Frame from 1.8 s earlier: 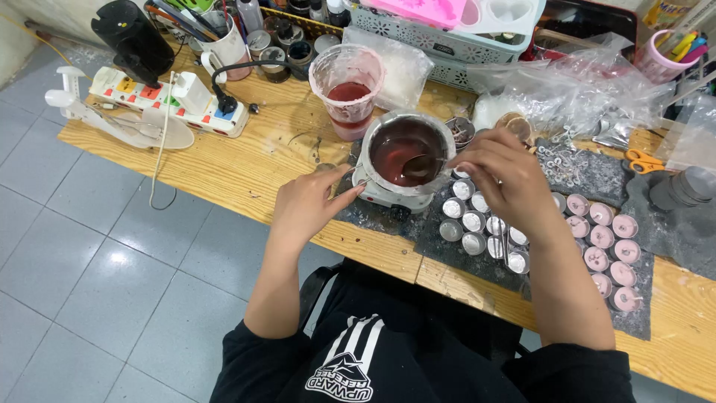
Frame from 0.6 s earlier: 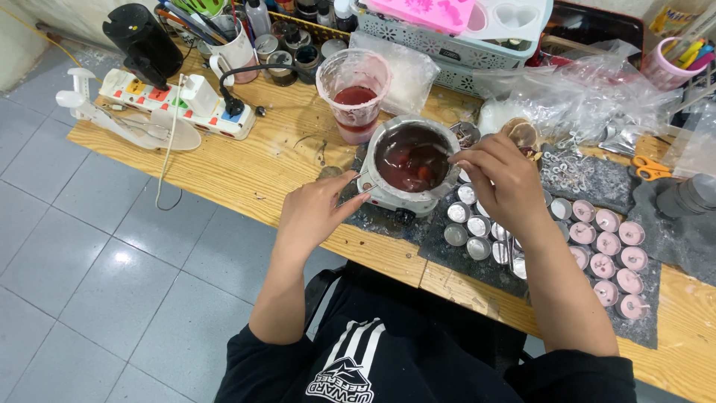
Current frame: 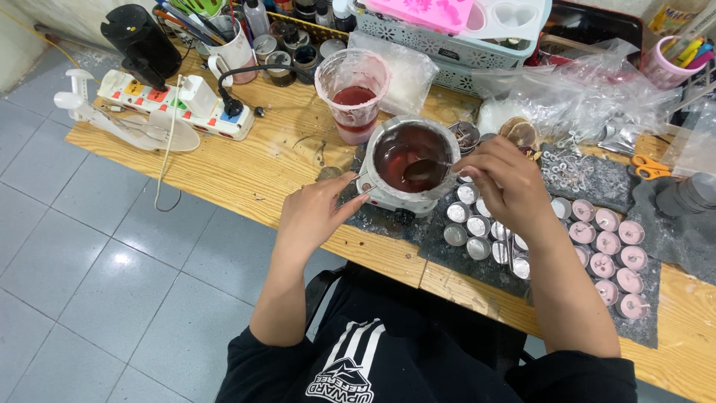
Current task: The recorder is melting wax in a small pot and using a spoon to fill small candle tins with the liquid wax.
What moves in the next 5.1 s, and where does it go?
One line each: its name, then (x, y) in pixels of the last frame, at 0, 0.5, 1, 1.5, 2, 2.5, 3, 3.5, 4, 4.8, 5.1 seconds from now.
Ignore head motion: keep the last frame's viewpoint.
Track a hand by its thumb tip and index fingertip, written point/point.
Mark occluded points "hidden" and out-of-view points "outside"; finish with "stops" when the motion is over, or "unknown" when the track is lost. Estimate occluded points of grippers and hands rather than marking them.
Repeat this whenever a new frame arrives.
metal spoon: (439, 168) (443, 149) (423, 154) (428, 151) (434, 151) (440, 155) (442, 150) (434, 153) (439, 152) (433, 147) (431, 149)
right hand: (461, 169)/(458, 167) (457, 161)/(455, 157) (442, 168)/(442, 163) (441, 170)/(441, 164) (451, 159)/(452, 155) (455, 162)/(457, 160) (458, 157)/(459, 155) (456, 153)/(453, 153) (455, 155)/(456, 155) (450, 159)/(449, 153) (449, 159)/(447, 154)

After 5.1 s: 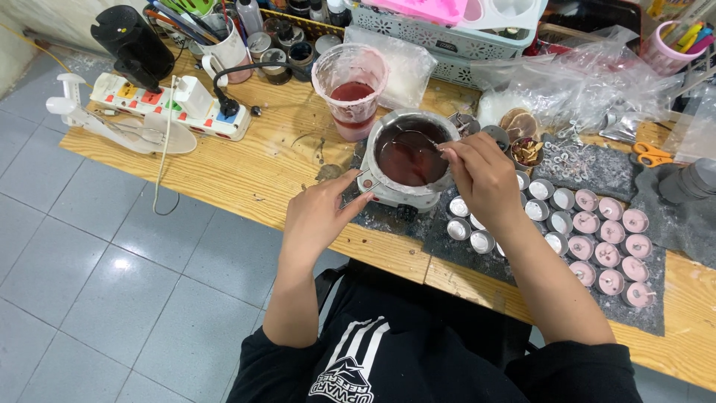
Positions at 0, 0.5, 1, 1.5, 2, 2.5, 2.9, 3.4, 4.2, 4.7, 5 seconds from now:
metal spoon: (428, 141) (439, 145) (440, 171) (455, 165) stops
metal tweezers: (513, 249) (513, 249) (513, 249) (516, 213) (477, 144) (418, 151) (422, 142) (435, 137) (618, 155) (595, 166) (625, 160)
small metal wick tab: hidden hidden hidden hidden hidden hidden hidden (418, 142) (591, 158) (568, 168) hidden
right hand: (447, 151)/(445, 146) (454, 145)/(454, 145) (448, 173)/(450, 161) (506, 228)/(528, 236) (493, 159)/(496, 146) (424, 151)/(437, 148) (433, 146)/(447, 136) (447, 137)/(454, 126) (630, 157)/(639, 154) (604, 166)/(616, 160) (628, 173)/(636, 161)

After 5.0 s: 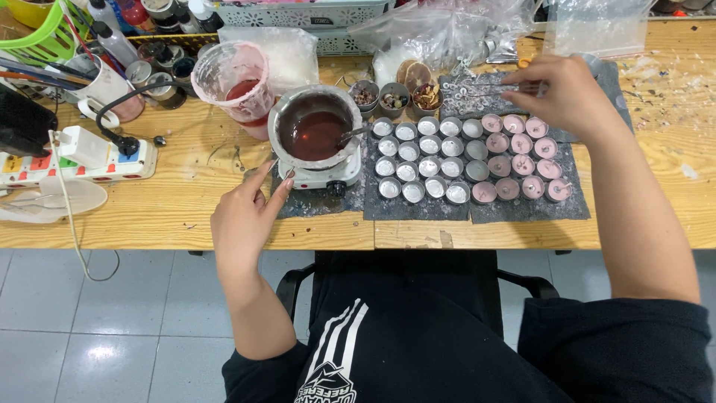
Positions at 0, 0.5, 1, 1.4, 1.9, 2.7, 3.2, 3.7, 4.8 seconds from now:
metal tweezers: (498, 86) (524, 157) (538, 167) (546, 144) (325, 140) (357, 116) (405, 98) (441, 147) (396, 174)
pink tealight candle in tin: (483, 191) (483, 191) (483, 191) (472, 158) (312, 139) (294, 136) stops
right hand: (506, 97)/(509, 84) (516, 158)/(534, 144) (525, 170)/(538, 155) (538, 137)/(559, 132) (338, 155)/(337, 144) (370, 129)/(369, 118) (429, 105)/(427, 91) (452, 154)/(452, 149) (379, 85)/(371, 99)

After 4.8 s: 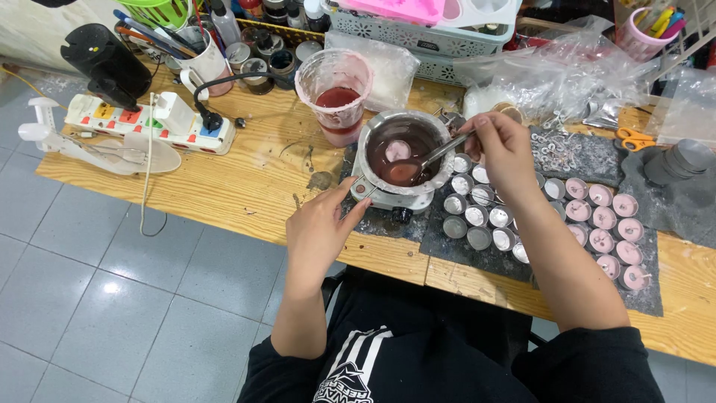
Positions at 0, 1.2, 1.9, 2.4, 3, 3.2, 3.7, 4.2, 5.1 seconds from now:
metal spoon: (431, 158) (426, 141) (430, 146) (434, 153) (427, 149) (423, 154) (413, 152) (428, 154) (432, 151)
right hand: (478, 119)/(465, 131) (451, 154)/(447, 150) (446, 155)/(444, 152) (450, 155)/(452, 154) (447, 147)/(449, 147) (437, 154)/(440, 155) (428, 167)/(428, 160) (445, 157)/(445, 154) (450, 151)/(452, 149)

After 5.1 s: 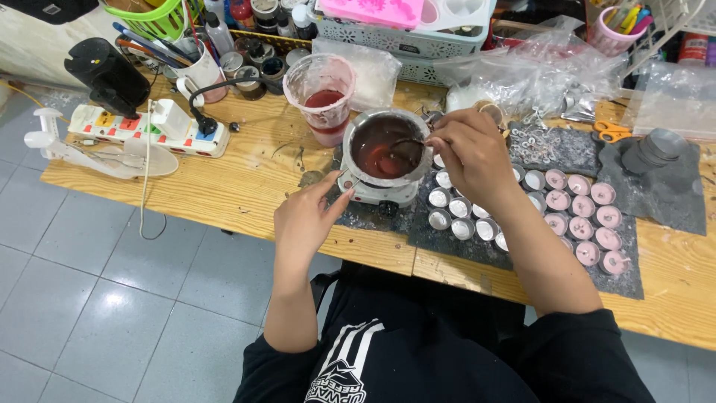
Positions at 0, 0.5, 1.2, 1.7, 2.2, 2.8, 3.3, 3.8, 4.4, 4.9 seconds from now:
metal spoon: (414, 143) (411, 144) (412, 137) (395, 144) (395, 146) (404, 136) (410, 132) (407, 154) (403, 144) (414, 139)
right hand: (431, 143)/(432, 140) (425, 148)/(428, 145) (436, 136)/(434, 136) (418, 152)/(415, 148) (421, 148)/(419, 147) (425, 141)/(422, 138) (429, 139)/(429, 135) (443, 123)/(432, 135) (435, 139)/(432, 142) (431, 140)/(434, 141)

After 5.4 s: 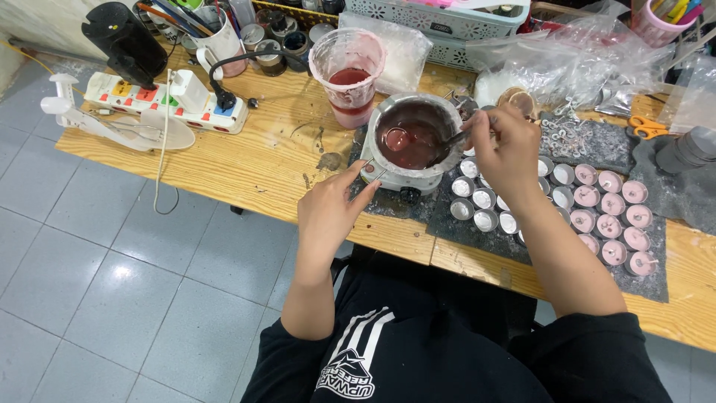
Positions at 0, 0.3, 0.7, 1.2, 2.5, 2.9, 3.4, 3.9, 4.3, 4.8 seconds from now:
metal spoon: (450, 141) (447, 124) (450, 122) (446, 129) (421, 152) stops
metal tweezers: hidden hidden hidden hidden (498, 132) (426, 137) (430, 130) (459, 112) (440, 120) (429, 134)
pink wax disc: hidden hidden hidden hidden hidden hidden (407, 135) (436, 119) (413, 129) (413, 129)
right hand: (477, 116)/(468, 127) (502, 96)/(485, 109) (468, 121)/(465, 123) (487, 105)/(473, 114) (517, 143)/(520, 133) (434, 143)/(447, 141) (442, 134)/(452, 136) (469, 116)/(482, 122) (442, 121)/(459, 116) (440, 143)/(453, 141)

